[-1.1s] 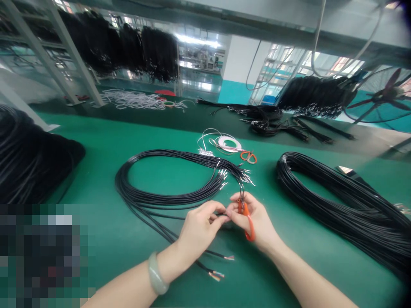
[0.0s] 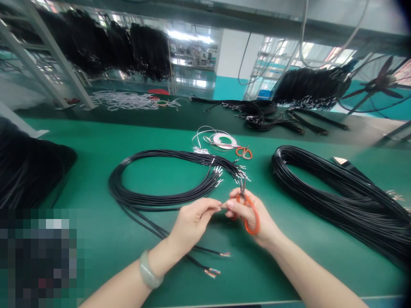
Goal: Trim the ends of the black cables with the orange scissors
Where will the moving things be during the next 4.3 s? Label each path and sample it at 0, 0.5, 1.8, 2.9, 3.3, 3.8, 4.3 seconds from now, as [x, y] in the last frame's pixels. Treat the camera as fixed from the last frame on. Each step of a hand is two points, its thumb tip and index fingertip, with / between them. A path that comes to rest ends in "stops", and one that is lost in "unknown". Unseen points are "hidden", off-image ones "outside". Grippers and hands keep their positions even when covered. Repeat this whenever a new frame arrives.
orange-handled scissors: [247, 210] [245, 206] [239, 222] [252, 201] [242, 212] [249, 203] [248, 202]
black cable with stripped end: [215, 208] [207, 201] [208, 206] [214, 203] stops
left hand: [215, 209]/[221, 210] [213, 200]/[212, 200] [216, 206]/[218, 207] [221, 221]/[226, 223] [217, 222]/[224, 222] [226, 226]/[225, 227] [198, 146]/[196, 147]
right hand: [228, 202]/[231, 196] [235, 207]/[237, 198] [226, 220]/[225, 228] [237, 191]/[238, 196] [226, 213]/[230, 205] [233, 197]/[237, 194] [235, 194]/[236, 192]

